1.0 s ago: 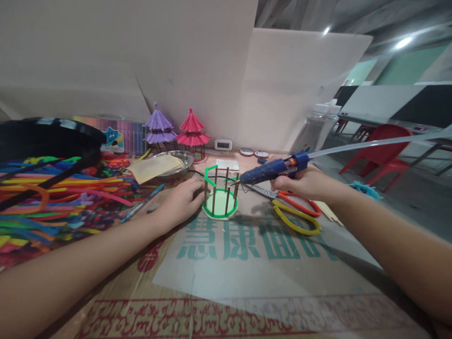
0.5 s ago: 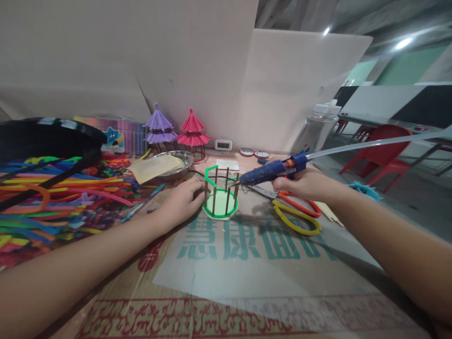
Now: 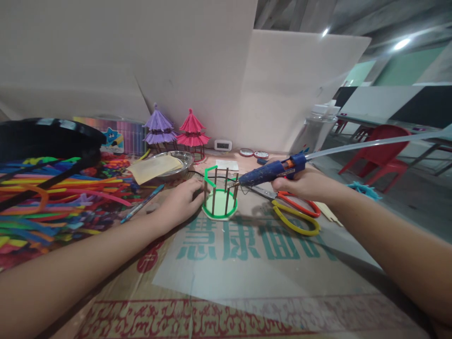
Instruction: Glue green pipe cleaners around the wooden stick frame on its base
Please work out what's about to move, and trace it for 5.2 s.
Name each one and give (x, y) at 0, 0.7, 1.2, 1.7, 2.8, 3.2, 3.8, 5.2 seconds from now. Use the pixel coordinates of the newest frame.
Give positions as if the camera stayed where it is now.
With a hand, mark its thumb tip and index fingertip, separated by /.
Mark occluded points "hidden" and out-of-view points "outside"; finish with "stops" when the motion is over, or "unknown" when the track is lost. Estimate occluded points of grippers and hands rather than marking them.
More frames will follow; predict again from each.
blue hot glue gun: hidden (278, 147) (238, 151) stops
green pipe cleaner: (210, 179) (210, 179) (210, 179) (210, 179) (229, 177) (231, 169) (229, 175) (221, 187)
left hand: (206, 192)/(210, 192) (206, 193)/(208, 196) (205, 192)/(209, 195) (190, 163)/(195, 155) (221, 176)/(228, 172) (227, 173)/(224, 172) (226, 176)/(220, 182) (224, 198)/(223, 194)
right hand: (264, 183)/(259, 177) (269, 163)/(267, 178) (238, 159)/(241, 161) (244, 167)/(248, 164) (240, 177)/(234, 174) (243, 169)/(240, 172) (235, 176)/(233, 179) (229, 184)/(229, 189)

